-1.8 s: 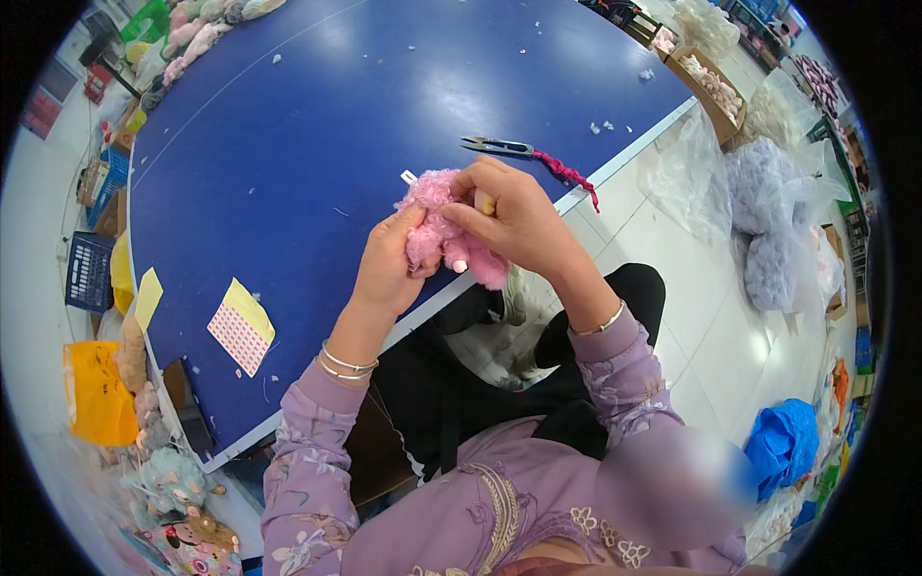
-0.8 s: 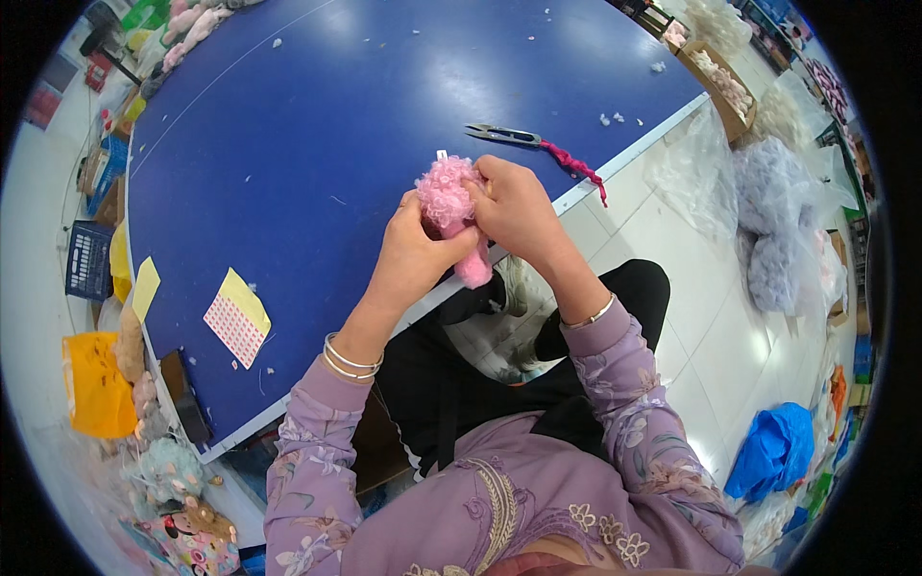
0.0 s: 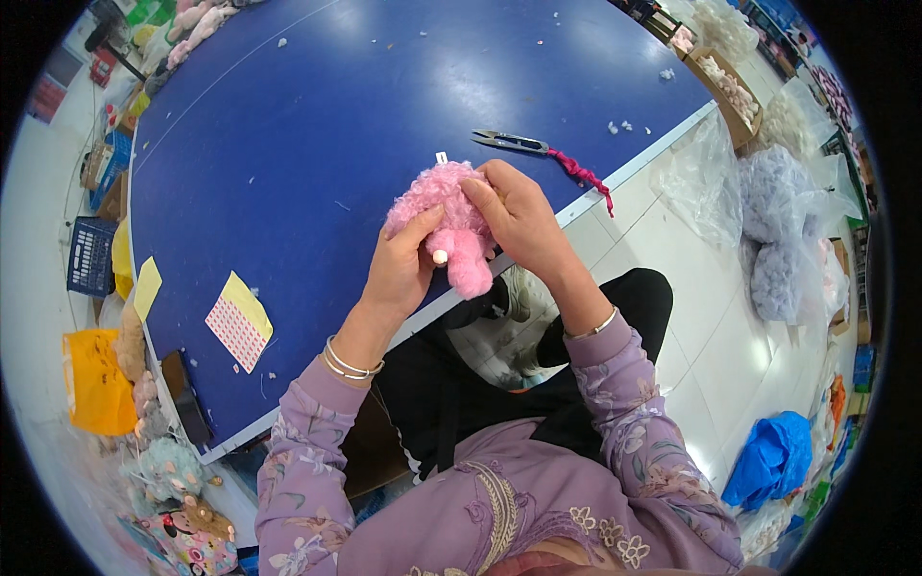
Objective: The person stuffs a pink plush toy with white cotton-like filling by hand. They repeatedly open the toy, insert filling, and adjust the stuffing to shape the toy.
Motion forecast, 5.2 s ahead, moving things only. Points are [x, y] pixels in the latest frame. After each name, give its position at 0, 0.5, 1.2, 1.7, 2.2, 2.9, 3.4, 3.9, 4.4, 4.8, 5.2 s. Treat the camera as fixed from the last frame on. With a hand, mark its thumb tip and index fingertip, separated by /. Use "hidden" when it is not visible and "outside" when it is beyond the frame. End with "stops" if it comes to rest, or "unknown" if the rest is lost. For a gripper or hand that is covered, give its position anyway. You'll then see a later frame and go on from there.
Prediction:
pink plush toy: [447, 219] [449, 218] [433, 209] [443, 206] [449, 210] [456, 215] [457, 221] [458, 231] [468, 232] [467, 233] [460, 236]
doll face with yellow hair: hidden hidden [470, 210] [471, 208] [471, 203] [475, 200] [464, 212] [448, 211] [453, 215] [450, 215] [442, 212]
left hand: [436, 206]/[453, 192] [444, 222]/[452, 197] [429, 202]/[439, 199] [432, 207]/[448, 200] [438, 208]/[455, 208] [444, 209]/[459, 212] [443, 210]/[456, 214] [458, 213]/[463, 210] [453, 211]/[467, 208] [447, 208]/[464, 204] [433, 202]/[458, 201]
right hand: [467, 184]/[481, 195] [470, 182]/[481, 191] [476, 196]/[465, 177] [474, 185]/[471, 185] [464, 197]/[473, 190] [484, 201]/[482, 180] [472, 211]/[469, 192] [472, 212]/[465, 199] [509, 204]/[507, 207] [499, 207]/[502, 219] [484, 207]/[491, 216]

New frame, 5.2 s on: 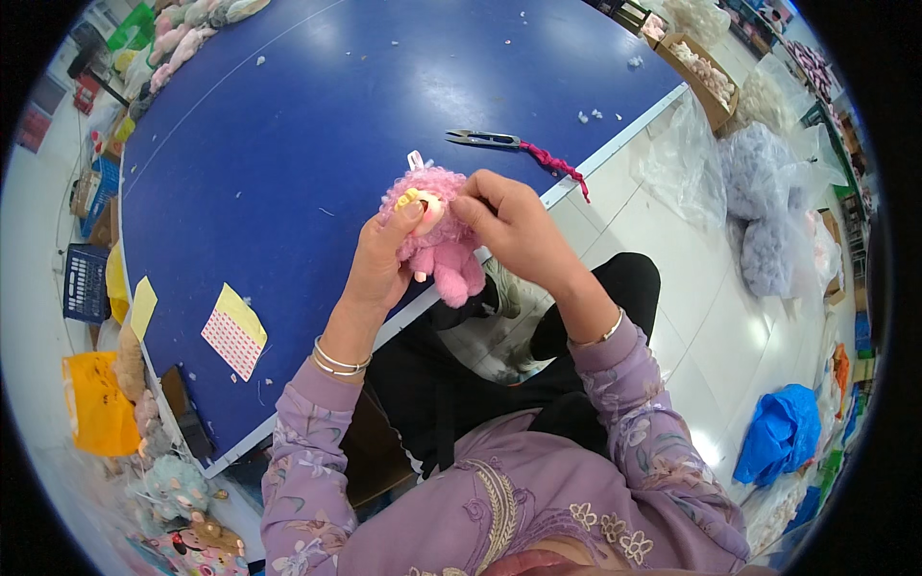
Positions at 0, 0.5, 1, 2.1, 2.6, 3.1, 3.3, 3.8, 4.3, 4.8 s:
pink plush toy: [439, 230] [437, 228] [448, 230] [444, 238] [442, 239] [443, 239] [447, 243] [450, 248] [449, 246] [459, 245]
doll face with yellow hair: [421, 209] [416, 206] [422, 213] [419, 216] [416, 216] [415, 220] [417, 229] [428, 232] stops
left hand: [411, 200]/[435, 198] [401, 195]/[429, 197] [411, 204]/[438, 204] [407, 205]/[435, 208] [404, 202]/[431, 207] [401, 213]/[430, 207] [409, 217]/[437, 211] [419, 222]/[443, 217] [418, 212]/[431, 232] [420, 212]/[447, 216]
right hand: [459, 201]/[468, 209] [458, 213]/[472, 213] [472, 194]/[471, 214] [465, 199]/[477, 226] [464, 205]/[471, 211] [451, 236]/[471, 198] [448, 240]/[465, 201] [452, 256]/[457, 198] [473, 219]/[482, 221] [488, 195]/[482, 214]

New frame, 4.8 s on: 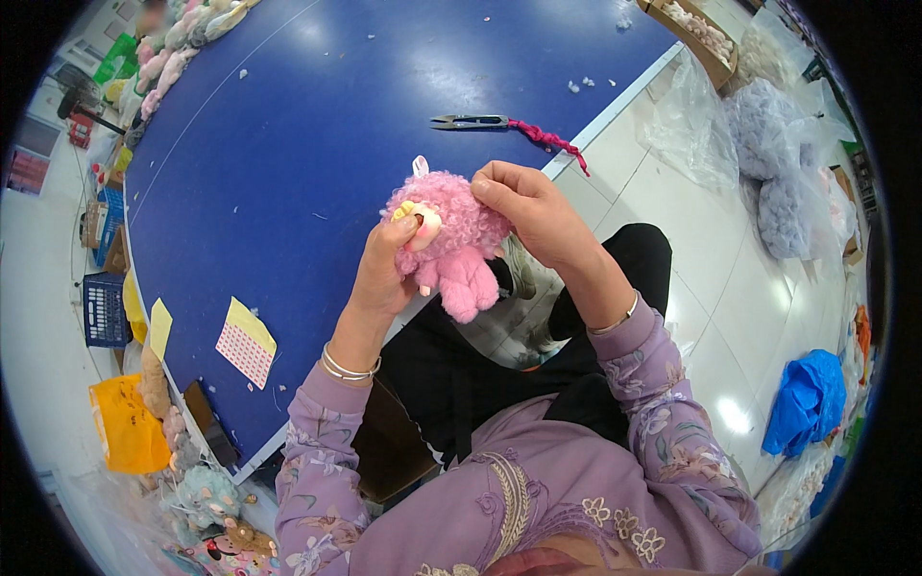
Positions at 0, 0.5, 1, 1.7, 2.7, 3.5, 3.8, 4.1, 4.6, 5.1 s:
pink plush toy: [451, 236] [443, 233] [445, 237] [460, 251] [459, 257] [458, 245] [460, 246] stops
doll face with yellow hair: [418, 223] [413, 216] [414, 218] [431, 231] [432, 234] [440, 233] [438, 232] [445, 231] [458, 239] [462, 238]
left hand: [407, 208]/[437, 208] [397, 204]/[428, 202] [402, 204]/[432, 205] [426, 222]/[446, 226] [442, 225]/[452, 212] [453, 229]/[459, 212] [451, 228]/[460, 212] [458, 229]/[460, 212] [474, 241]/[467, 210] [476, 242]/[459, 209]
right hand: [475, 182]/[472, 201] [470, 199]/[481, 204] [475, 200]/[473, 215] [456, 200]/[459, 199] [417, 203]/[429, 203] [470, 214]/[479, 213] [476, 207]/[474, 222] [477, 220]/[477, 226] [480, 240]/[468, 194] [478, 252]/[471, 209]

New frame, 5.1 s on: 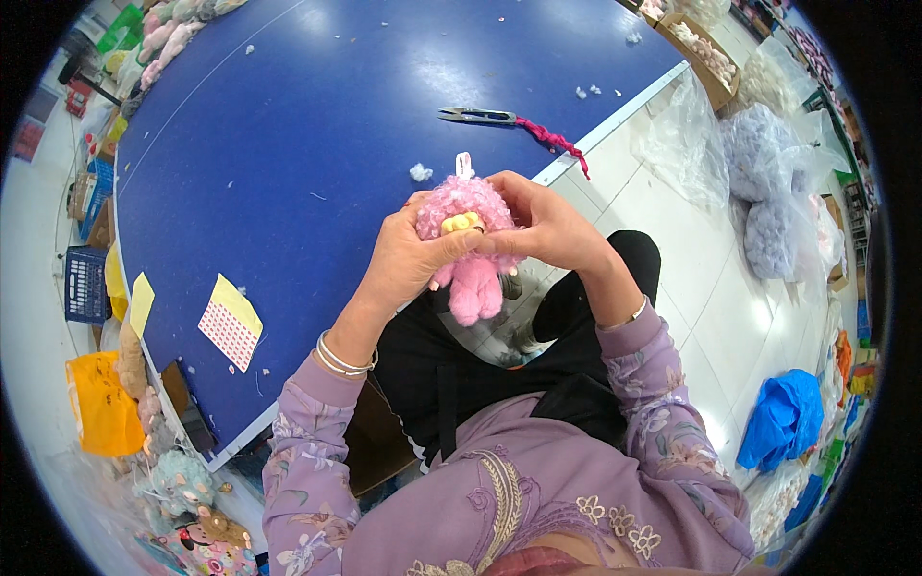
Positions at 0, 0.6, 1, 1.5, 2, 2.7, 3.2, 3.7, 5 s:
pink plush toy: [467, 238] [472, 241] [476, 243] [471, 205] [444, 195] [366, 165] [364, 171] [342, 161] [327, 180]
doll face with yellow hair: [462, 228] [462, 231] [473, 243] [448, 200] [342, 175] hidden hidden hidden hidden
white cotton stuffing: hidden hidden hidden hidden hidden [390, 168] [386, 148] [351, 142] [335, 162]
left hand: [478, 232]/[460, 200] [478, 239]/[471, 215] [486, 251]/[476, 214] [459, 217]/[434, 179] [365, 168]/[342, 156] [354, 161]/[373, 156] [342, 162]/[360, 158] [328, 161]/[338, 157] [320, 159]/[346, 150]
right hand: [480, 242]/[473, 200] [481, 241]/[472, 204] [490, 237]/[480, 213] [473, 202]/[468, 176] [458, 177]/[453, 159] [409, 165]/[398, 139] [403, 132]/[411, 131] [367, 139]/[375, 132] [347, 169]/[342, 136]

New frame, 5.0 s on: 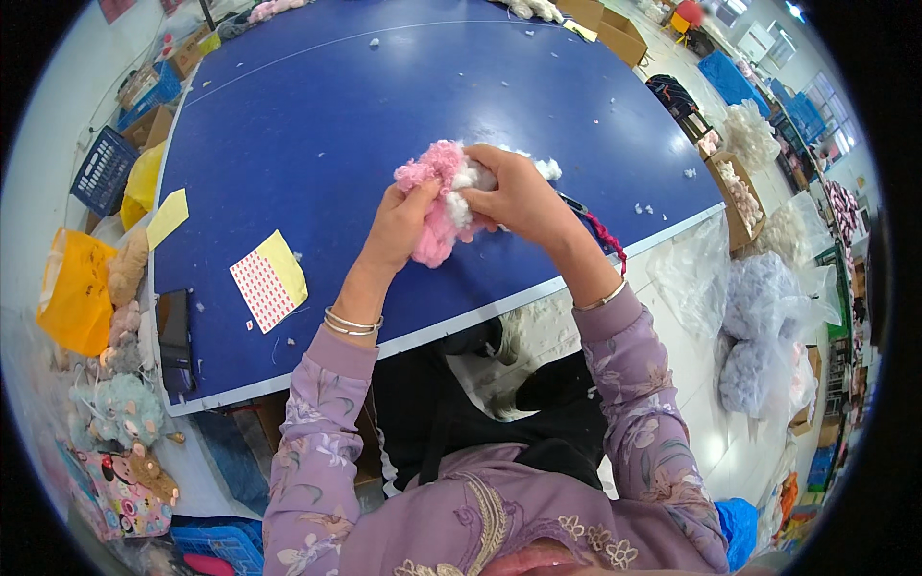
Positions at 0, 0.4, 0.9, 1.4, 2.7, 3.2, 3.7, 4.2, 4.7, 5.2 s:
pink plush toy: [435, 196] [431, 183] [433, 191] [437, 187] [390, 170] [382, 160] [388, 170] [386, 162] [447, 172] [437, 205]
white cotton stuffing: [470, 187] [548, 119] [415, 137] stops
small peach plastic piece covered in stuffing: [460, 212] [504, 213] [504, 213] [504, 213] [504, 213] [504, 213] [504, 213] [504, 213] hidden hidden
left hand: [440, 176]/[461, 179] [412, 155]/[438, 162] [418, 157]/[451, 164] [408, 151]/[438, 159] [375, 142]/[399, 148] [344, 136]/[380, 138] [368, 143]/[395, 152] [359, 137]/[384, 154] [403, 154]/[402, 130] [416, 169]/[433, 158]
right hand: [462, 196]/[462, 166] [533, 131]/[530, 122] [451, 189]/[455, 154] [485, 164]/[491, 158] [426, 165]/[433, 156] [486, 102]/[488, 95] [419, 158]/[429, 162] [468, 115]/[466, 112] [474, 156]/[450, 139] [479, 192]/[440, 177]

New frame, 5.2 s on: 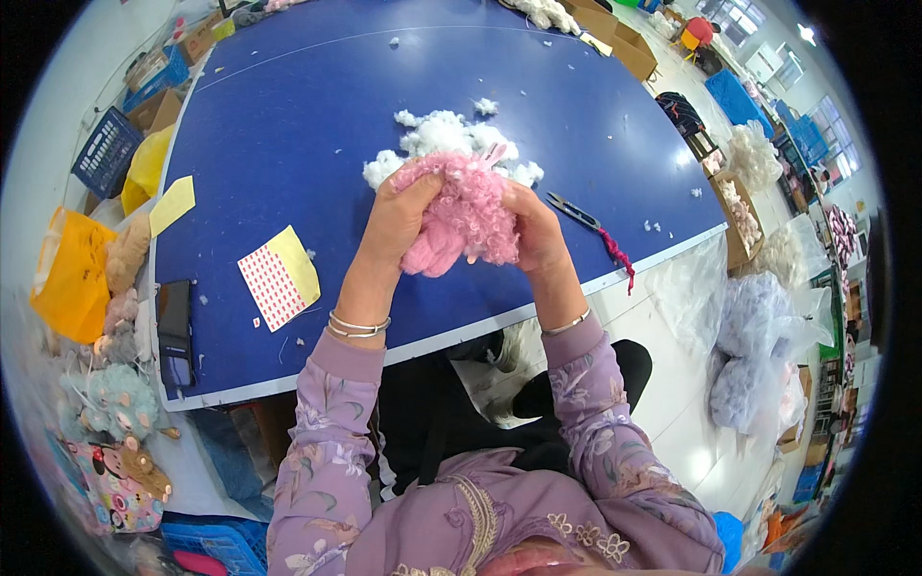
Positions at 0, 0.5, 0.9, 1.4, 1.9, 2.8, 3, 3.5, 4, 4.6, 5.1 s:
pink plush toy: [458, 212] [476, 231] [474, 221] [472, 230] [486, 227] [487, 225] [497, 234] [496, 236] [367, 153] [373, 157] [457, 201]
doll face with yellow hair: [446, 210] [446, 210] [446, 210] [446, 210] [446, 210] [446, 210] [446, 210] [446, 210] [446, 210] [449, 211] [497, 202]
left hand: [440, 174]/[456, 164] [469, 218]/[480, 209] [456, 196]/[477, 185] [467, 190]/[483, 187] [479, 210]/[494, 190] [464, 186]/[490, 186] [472, 203]/[494, 211] [475, 202]/[495, 211] [344, 135]/[356, 126] [374, 143]/[377, 137] [458, 182]/[466, 189]
right hand: [503, 202]/[463, 184] [507, 205]/[481, 187] [506, 197]/[484, 180] [494, 198]/[477, 194] [518, 185]/[501, 171] [508, 170]/[497, 174] [504, 175]/[497, 188] [513, 179]/[504, 193] [506, 175]/[501, 178] [440, 216]/[462, 199] [489, 222]/[505, 183]

